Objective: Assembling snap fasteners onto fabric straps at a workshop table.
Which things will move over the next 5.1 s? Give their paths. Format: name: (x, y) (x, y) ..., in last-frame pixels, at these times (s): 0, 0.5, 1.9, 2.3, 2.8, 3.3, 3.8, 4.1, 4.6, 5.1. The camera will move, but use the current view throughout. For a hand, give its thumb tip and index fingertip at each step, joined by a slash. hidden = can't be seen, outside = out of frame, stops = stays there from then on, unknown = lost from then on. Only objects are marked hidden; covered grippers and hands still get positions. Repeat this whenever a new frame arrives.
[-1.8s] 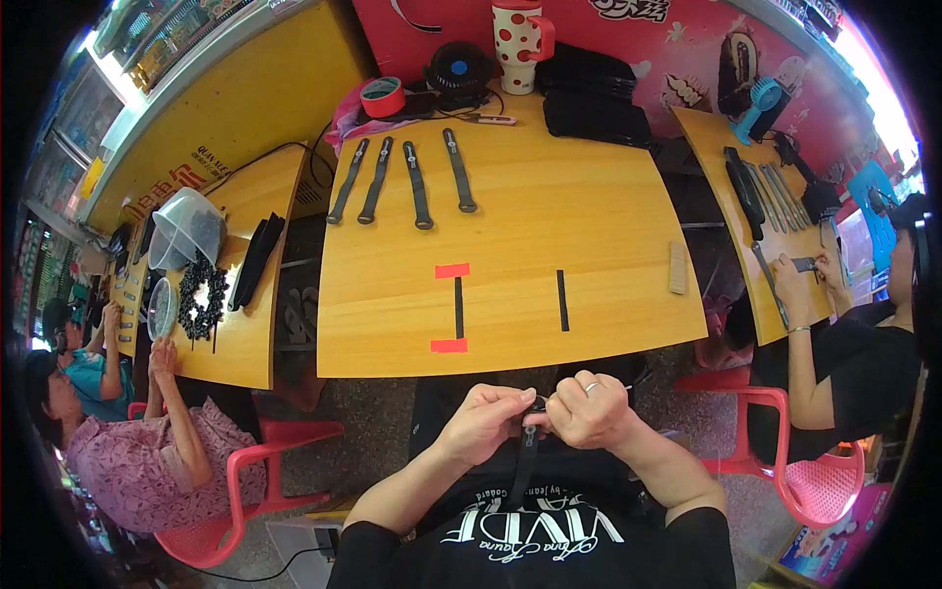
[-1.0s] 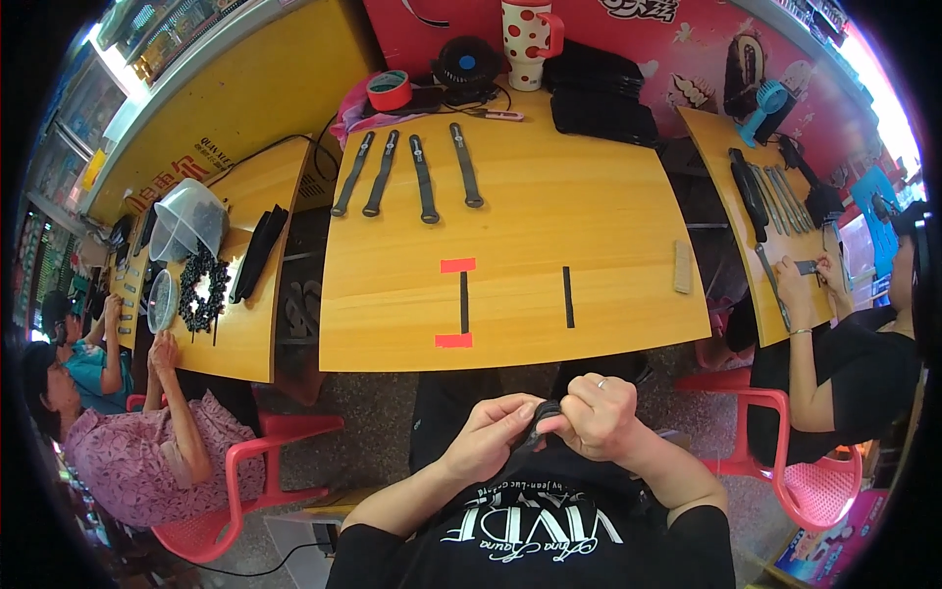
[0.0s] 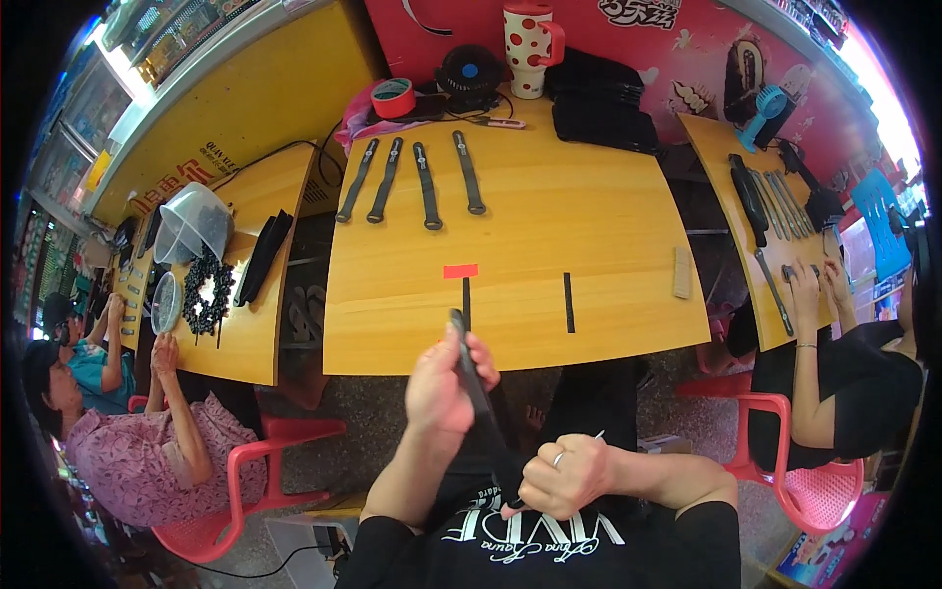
stack of dark gray straps: (475, 386) (350, 345) (466, 198) (460, 205) (476, 274) (502, 433) (506, 438) (509, 427) (514, 410) (518, 393)
thin metal pick tool: (598, 436) hidden hidden hidden hidden (529, 397) stops
left hand: (444, 324)/(466, 338) (293, 283)/(306, 283) (495, 154)/(492, 159) (486, 168)/(478, 172) (495, 184)/(499, 188) (495, 380)/(537, 376) (508, 382)/(544, 375) unknown
right hand: (511, 499)/(559, 485) (515, 527)/(567, 490) (600, 297)/(618, 311) (596, 299)/(616, 310) (606, 301)/(620, 308) (533, 409)/(537, 399) (540, 410)/(543, 404) (540, 404)/(543, 401) (540, 403)/(544, 401) (552, 410)/(556, 409)

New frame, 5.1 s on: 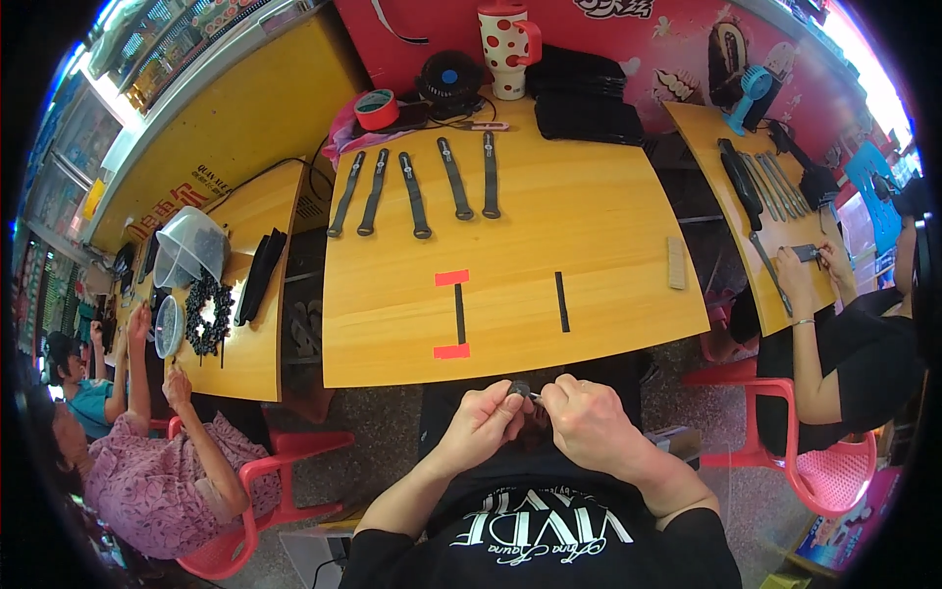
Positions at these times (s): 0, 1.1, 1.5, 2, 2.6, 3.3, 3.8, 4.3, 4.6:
stack of dark gray straps: (520, 395) (530, 408) (524, 398) (557, 405) (531, 395) (531, 397) (537, 417) (521, 427) (531, 425)
thin metal pick tool: (536, 395) hidden hidden (566, 384) (548, 388) hidden hidden (633, 388) (634, 389)
left hand: (518, 392)/(528, 404) (530, 411)/(525, 427) (527, 400)/(526, 415) (559, 408)/(551, 424) (530, 395)/(545, 409) (531, 399)/(544, 413) (526, 412)/(519, 414) (531, 398)/(550, 396) (521, 394)/(545, 397)
right hand: (554, 410)/(559, 408) (545, 414)/(550, 411) (530, 405)/(543, 371) (568, 401)/(582, 352) (553, 391)/(557, 389) (550, 403)/(557, 399) (555, 413)/(565, 408) (550, 403)/(565, 401) (547, 406)/(566, 408)

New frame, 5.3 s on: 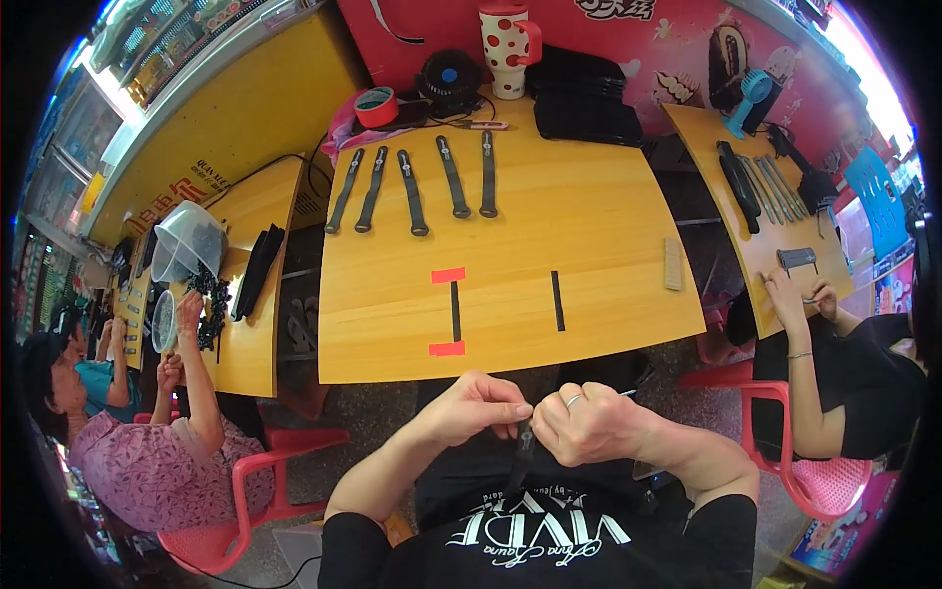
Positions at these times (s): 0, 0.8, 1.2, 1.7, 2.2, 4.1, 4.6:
stack of dark gray straps: (525, 427) (522, 410) (526, 406) (519, 402) (331, 289) (357, 271) (353, 316)
thin metal pick tool: (629, 392) hidden hidden (630, 384) (633, 450) (599, 290) (616, 280)
left hand: (524, 405)/(530, 413) (515, 388)/(523, 400) (522, 391)/(530, 405) (511, 365)/(523, 380) (292, 230)/(303, 239) (490, 135)/(485, 141) (361, 268)/(340, 269)
right hand: (558, 416)/(569, 417) (523, 428)/(561, 393) (528, 417)/(557, 399) (525, 439)/(568, 437) (536, 539)/(585, 520) (597, 294)/(617, 298) (610, 288)/(625, 289)

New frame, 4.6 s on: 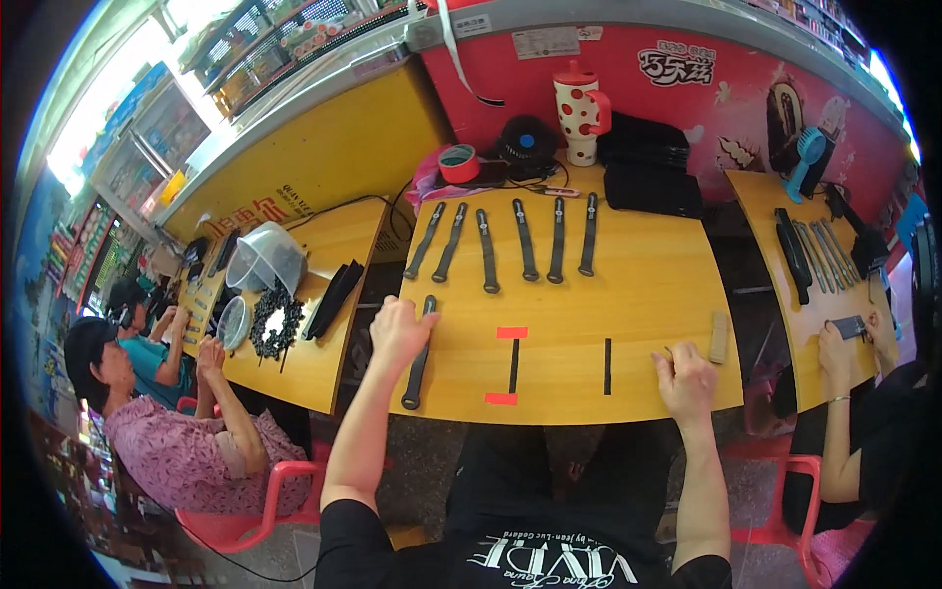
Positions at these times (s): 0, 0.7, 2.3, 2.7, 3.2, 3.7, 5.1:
stack of dark gray straps: (419, 358) (531, 438) (556, 411) (557, 420) (562, 451) (564, 439) (567, 427)
thin metal pick tool: (664, 350) (562, 415) (574, 417) (572, 423) hidden hidden (563, 416)
left hand: (432, 315)/(412, 313) (537, 409)/(563, 399) (555, 415)/(565, 419) (560, 427)/(568, 433) (558, 459)/(553, 466) (558, 444)/(555, 447) (560, 427)/(570, 428)
right hand: (657, 357)/(672, 360) (578, 430)/(575, 417) (593, 439)/(595, 412) (585, 435)/(584, 414) (576, 457)/(562, 415) (585, 444)/(573, 406) (566, 424)/(582, 410)

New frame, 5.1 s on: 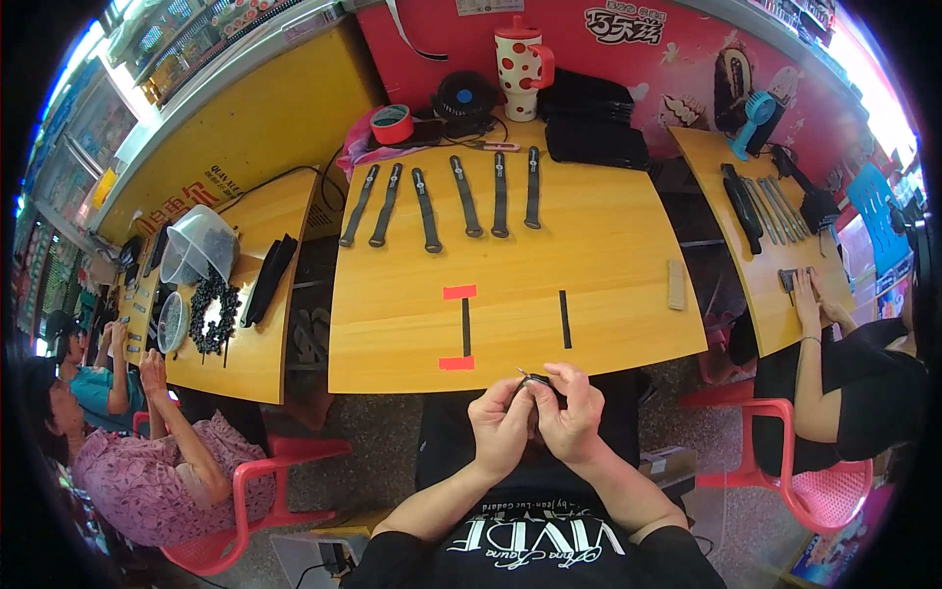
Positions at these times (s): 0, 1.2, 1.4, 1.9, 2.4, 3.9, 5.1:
stack of dark gray straps: (536, 384) (522, 377) (522, 377) (535, 391) (542, 396) (537, 405) (359, 369)
gray strap with white logo: hidden hidden hidden hidden hidden (528, 429) (624, 183)
left hand: (526, 386)/(536, 386) (518, 380)/(527, 385) (520, 380)/(529, 385) (531, 392)/(528, 390) (524, 393)/(535, 385) (529, 396)/(544, 399) (330, 317)/(343, 315)
right hand: (533, 382)/(549, 365) (554, 389)/(550, 375) (555, 390)/(549, 375) (541, 396)/(552, 393) (543, 399)/(563, 402) (539, 426)/(554, 422) (683, 168)/(678, 194)

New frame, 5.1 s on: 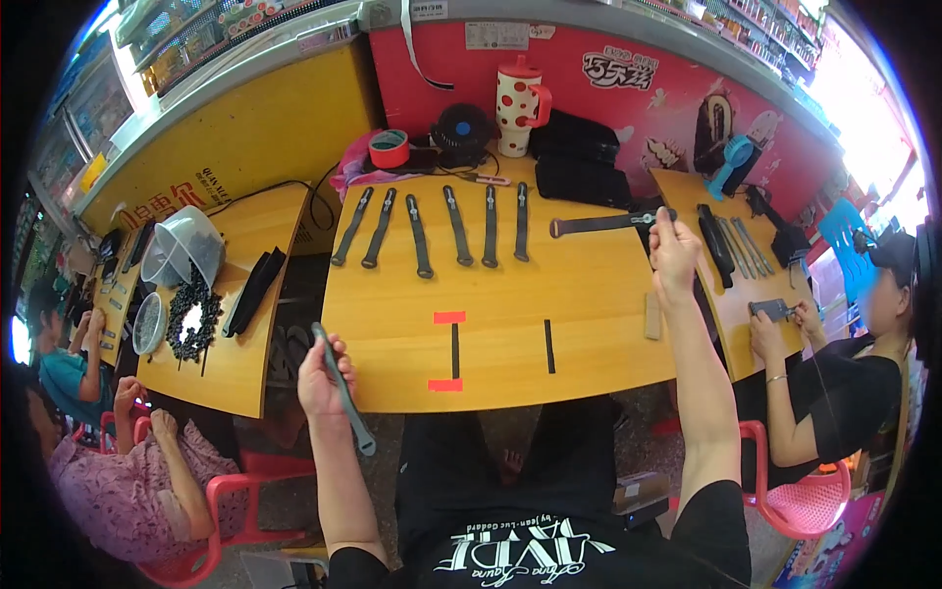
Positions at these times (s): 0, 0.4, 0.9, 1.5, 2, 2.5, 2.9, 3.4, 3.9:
stack of dark gray straps: (343, 390) (372, 387) (373, 383) (476, 431) (493, 436) (489, 438) (503, 408) (499, 420) (516, 411)
left hand: (316, 337)/(329, 336) (344, 338)/(358, 338) (347, 333)/(361, 334) (470, 390)/(495, 386) (493, 398)/(512, 392) (487, 398)/(508, 395) (504, 413)/(515, 415) (504, 425)/(504, 436) (518, 420)/(524, 424)
right hand: (660, 210)/(654, 233) (628, 233)/(639, 244) (625, 236)/(644, 244) (529, 419)/(526, 407) (537, 415)/(530, 403) (536, 420)/(529, 399) (531, 428)/(529, 407) (529, 433)/(516, 409) (525, 419)/(529, 387)

